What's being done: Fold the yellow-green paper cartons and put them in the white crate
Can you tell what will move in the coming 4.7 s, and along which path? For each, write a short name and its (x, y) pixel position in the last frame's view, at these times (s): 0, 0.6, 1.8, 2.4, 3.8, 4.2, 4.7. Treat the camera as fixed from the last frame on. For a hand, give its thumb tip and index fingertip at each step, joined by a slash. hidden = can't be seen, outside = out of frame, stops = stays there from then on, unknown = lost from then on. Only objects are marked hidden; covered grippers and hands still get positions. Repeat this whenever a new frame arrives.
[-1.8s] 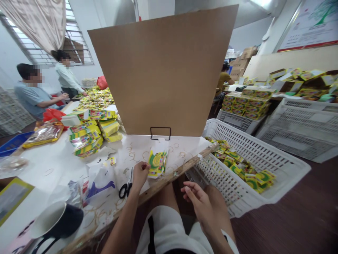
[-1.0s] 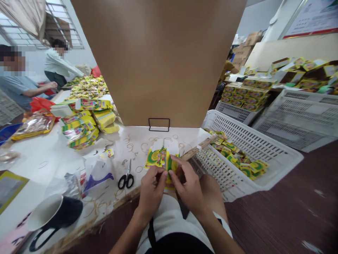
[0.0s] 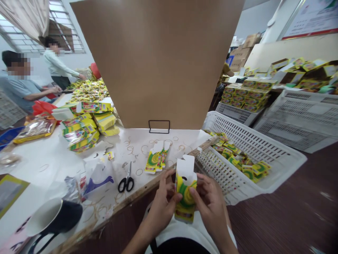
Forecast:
yellow-green paper carton: (185, 190) (188, 210) (258, 145) hidden hidden hidden hidden
yellow-green paper carton: (155, 157) (155, 157) (155, 157) (187, 188) (196, 213) (192, 205) (192, 208)
left hand: (182, 194)/(174, 171) (187, 206)/(186, 185) (155, 163)/(147, 153) (185, 193)/(185, 194) (196, 211)/(188, 182) (188, 203)/(188, 185) (190, 206)/(190, 185)
right hand: (192, 189)/(194, 177) (202, 191)/(197, 184) (226, 175)/(233, 168) (187, 192)/(186, 176) (205, 192)/(203, 183) (200, 195)/(195, 184) (197, 199)/(196, 187)

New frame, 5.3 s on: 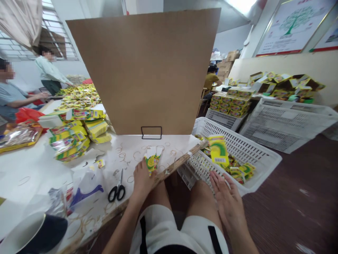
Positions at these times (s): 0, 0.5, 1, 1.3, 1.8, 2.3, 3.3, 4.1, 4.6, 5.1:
yellow-green paper carton: (151, 162) (149, 163) (146, 153) (176, 199) (175, 201) (177, 217) (180, 195) (183, 218) (183, 215) (185, 222)
left hand: (156, 170)/(147, 159) (146, 168)/(142, 164) (144, 156)/(144, 154) (176, 193)/(177, 193) (173, 193)/(173, 194) (180, 204)/(188, 212) unknown
right hand: (218, 180)/(222, 176) (193, 189)/(191, 186) (186, 193)/(184, 191) (178, 204)/(178, 186) (177, 205)/(180, 187) (184, 203)/(184, 201) (188, 199)/(194, 183) (191, 199)/(188, 197) (186, 204)/(183, 193) (190, 198)/(184, 189)

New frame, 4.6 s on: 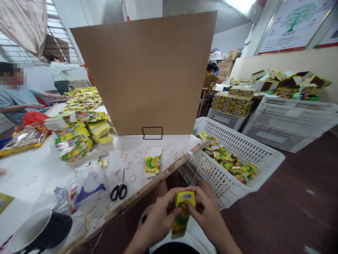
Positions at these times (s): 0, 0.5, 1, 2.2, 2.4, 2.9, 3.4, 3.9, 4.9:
yellow-green paper carton: (153, 163) (153, 163) (153, 161) (190, 188) (189, 193) (185, 208) (184, 196) (181, 207) (183, 210)
left hand: (183, 213)/(187, 192) (185, 209)/(184, 189) (154, 166)/(146, 163) (182, 191)/(177, 194) (186, 196)/(180, 198) (188, 204)/(194, 200) (184, 198)/(177, 184) (182, 215)/(181, 185) (182, 210)/(182, 189)
right hand: (186, 202)/(183, 191) (189, 196)/(184, 187) (204, 187)/(202, 181) (188, 198)/(194, 180) (189, 197)/(193, 185) (193, 197)/(195, 189) (188, 195)/(188, 190) (192, 194)/(188, 186) (189, 199)/(184, 189)

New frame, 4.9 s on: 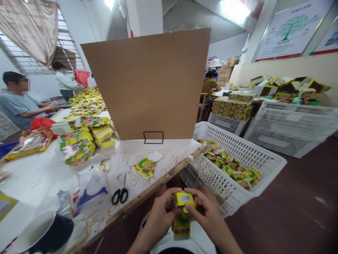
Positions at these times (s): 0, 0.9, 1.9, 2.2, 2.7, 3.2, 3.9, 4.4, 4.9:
yellow-green paper carton: (183, 212) (197, 177) hidden hidden hidden hidden hidden hidden hidden
yellow-green paper carton: (147, 165) (147, 165) (142, 163) (142, 164) (177, 194) (181, 216) (172, 213) (165, 216) (169, 219)
left hand: (182, 212)/(183, 192) (171, 184)/(170, 171) (140, 166)/(138, 167) (137, 167)/(137, 168) (177, 198)/(176, 205) (183, 212)/(191, 207) (172, 197)/(178, 196) (161, 186)/(177, 200) (168, 199)/(180, 225)
right hand: (188, 202)/(184, 192) (207, 189)/(212, 180) (189, 194)/(188, 192) (187, 195)/(185, 193) (179, 204)/(180, 188) (184, 204)/(186, 195) (178, 212)/(175, 191) (176, 216)/(173, 191) (181, 213)/(177, 200)

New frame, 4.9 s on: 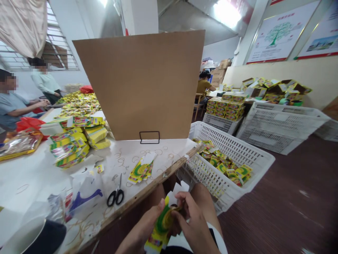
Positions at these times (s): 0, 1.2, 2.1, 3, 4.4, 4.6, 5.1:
yellow-green paper carton: (166, 219) (176, 203) (176, 210) (186, 202) hidden hidden hidden
yellow-green paper carton: (141, 168) (141, 168) (141, 168) (141, 168) (176, 209) (179, 213) (173, 200)
left hand: (165, 198)/(177, 224) (173, 210)/(165, 180) (174, 213)/(173, 190) (181, 201)/(177, 177) (174, 203)/(181, 205) (178, 208)/(185, 208) (168, 187)/(183, 193)
right hand: (177, 212)/(174, 199) (183, 199)/(185, 181) (179, 204)/(177, 192) (198, 189)/(199, 185) (181, 202)/(183, 191) (183, 202)/(185, 193) (179, 201)/(177, 191)

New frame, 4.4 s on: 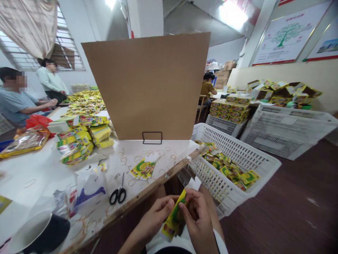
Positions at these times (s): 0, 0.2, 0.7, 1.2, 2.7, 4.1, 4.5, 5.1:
yellow-green paper carton: (178, 210) (181, 214) (175, 200) (175, 201) (179, 212) hidden hidden hidden
yellow-green paper carton: (143, 168) (143, 168) (143, 168) (143, 168) (143, 168) (142, 161) (180, 201) (175, 203)
left hand: (176, 204)/(183, 206) (180, 209)/(187, 210) (170, 188)/(185, 194) unknown
right hand: (183, 203)/(185, 193) (185, 203)/(187, 195) (181, 202)/(179, 192) (178, 205)/(173, 203) (183, 204)/(182, 193) (191, 194)/(191, 186) (183, 203)/(186, 189) (185, 200)/(187, 187)

